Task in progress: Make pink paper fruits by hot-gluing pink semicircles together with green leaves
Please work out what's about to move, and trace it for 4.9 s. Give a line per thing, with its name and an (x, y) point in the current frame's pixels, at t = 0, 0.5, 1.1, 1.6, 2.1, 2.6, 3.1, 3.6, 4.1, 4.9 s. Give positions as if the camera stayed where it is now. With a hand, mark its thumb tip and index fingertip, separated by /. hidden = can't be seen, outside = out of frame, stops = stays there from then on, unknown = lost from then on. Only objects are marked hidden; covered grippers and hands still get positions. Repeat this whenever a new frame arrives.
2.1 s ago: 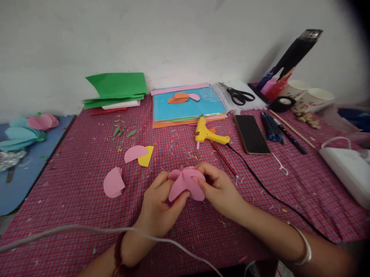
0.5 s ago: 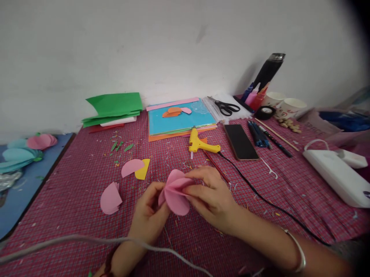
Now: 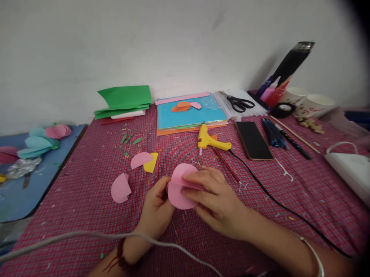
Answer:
pink paper fruit: (182, 185) (177, 190) (189, 199) (188, 192) (187, 196) (179, 185) (160, 179) (161, 185) (172, 202) (172, 194)
black-handled scissors: (236, 102) (236, 102) (236, 102) (236, 102) (236, 102) (236, 102) (230, 101) (243, 145) (226, 205) (229, 205)
left hand: (184, 192)/(182, 190) (180, 188)/(179, 185) (175, 177)/(179, 173) (182, 187)/(183, 189) (183, 189)/(183, 180) (172, 176)/(170, 173) (162, 169)/(158, 166) (156, 172)/(151, 176) (167, 188)/(165, 186) (168, 187)/(164, 188)
right hand: (195, 201)/(184, 195) (193, 225)/(176, 205) (193, 193)/(197, 189) (194, 185)/(200, 183) (197, 184)/(195, 180) (282, 132)/(277, 131) (232, 109)/(238, 100) (233, 156)/(224, 123) (237, 220)/(215, 186) (239, 214)/(217, 186)

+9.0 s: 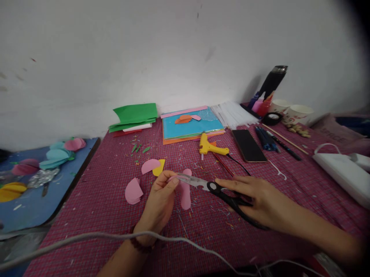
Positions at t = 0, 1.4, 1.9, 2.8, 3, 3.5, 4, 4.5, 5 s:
pink paper fruit: (184, 189) (191, 195) (190, 196) (185, 197) (185, 198) (186, 204) (185, 203) (185, 204) (180, 189)
black-handled scissors: (221, 192) (220, 196) (220, 197) (227, 189) (228, 194) (225, 198) (225, 197) (225, 198) (223, 129)
left hand: (179, 178)/(176, 180) (185, 182)/(183, 185) (186, 181)/(183, 183) (186, 183)/(183, 183) (185, 183)/(182, 180) (187, 186)/(181, 170) (187, 186)/(184, 172) (189, 188)/(185, 174) (181, 180)/(176, 169)
right hand: (234, 200)/(214, 182) (229, 207)/(211, 183) (229, 208)/(211, 184) (237, 201)/(217, 180) (238, 205)/(217, 179) (234, 210)/(214, 186) (234, 209)/(214, 186) (238, 205)/(214, 187) (225, 137)/(221, 128)

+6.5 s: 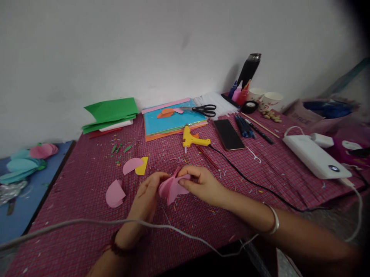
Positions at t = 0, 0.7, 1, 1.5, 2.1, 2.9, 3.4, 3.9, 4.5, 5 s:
pink paper fruit: (173, 187) (173, 189) (174, 185) (171, 188) (167, 185) (156, 177) (155, 180) (159, 182) stops
black-handled scissors: (199, 110) (199, 110) (199, 110) (199, 110) (199, 110) (199, 110) (194, 164) (196, 177) stops
left hand: (163, 176)/(170, 180) (165, 174)/(169, 179) (173, 184)/(167, 183) (175, 183)/(173, 179) (169, 178)/(169, 178) (158, 170)/(158, 170) (156, 171)/(155, 170) (160, 174)/(158, 173) stops
right hand: (180, 183)/(178, 184) (182, 179)/(188, 180) (182, 179)/(186, 177) (178, 183)/(184, 187) (207, 124)/(203, 119) (205, 114)/(206, 106) (207, 169)/(191, 157) (209, 181)/(190, 169) (211, 180)/(191, 170) (213, 181)/(191, 169)

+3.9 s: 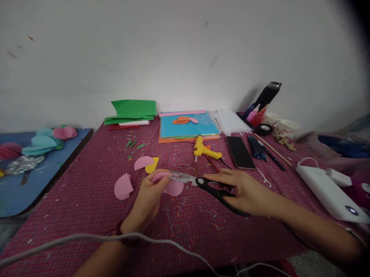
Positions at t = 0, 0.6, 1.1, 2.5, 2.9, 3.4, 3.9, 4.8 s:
black-handled scissors: (209, 186) (209, 187) (211, 188) (211, 188) (211, 188) (211, 189) (211, 189) (219, 127)
left hand: (173, 175)/(170, 175) (174, 176)/(171, 176) (174, 176)/(171, 176) (174, 176)/(172, 176) (174, 176)/(171, 176) (174, 177)/(172, 177) (175, 177)/(172, 178) (166, 171)/(166, 172)
right hand: (218, 193)/(201, 177) (220, 192)/(202, 179) (222, 195)/(202, 178) (223, 195)/(203, 179) (220, 194)/(203, 179) (221, 194)/(204, 178) (222, 194)/(204, 179) (225, 132)/(222, 125)

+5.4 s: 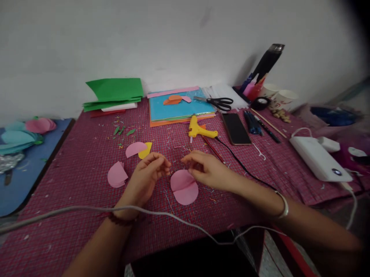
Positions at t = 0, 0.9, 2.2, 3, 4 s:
pink paper fruit: (184, 186) (183, 186) (187, 170) (189, 170) (184, 172)
left hand: (166, 158)/(165, 162) (174, 172)/(174, 173) (175, 174)/(187, 169) (180, 178)/(185, 179) (172, 173)/(178, 174)
right hand: (192, 171)/(182, 165) (191, 181)/(185, 182) (194, 169)/(189, 170) (195, 168)/(191, 169) (197, 173)/(195, 165)

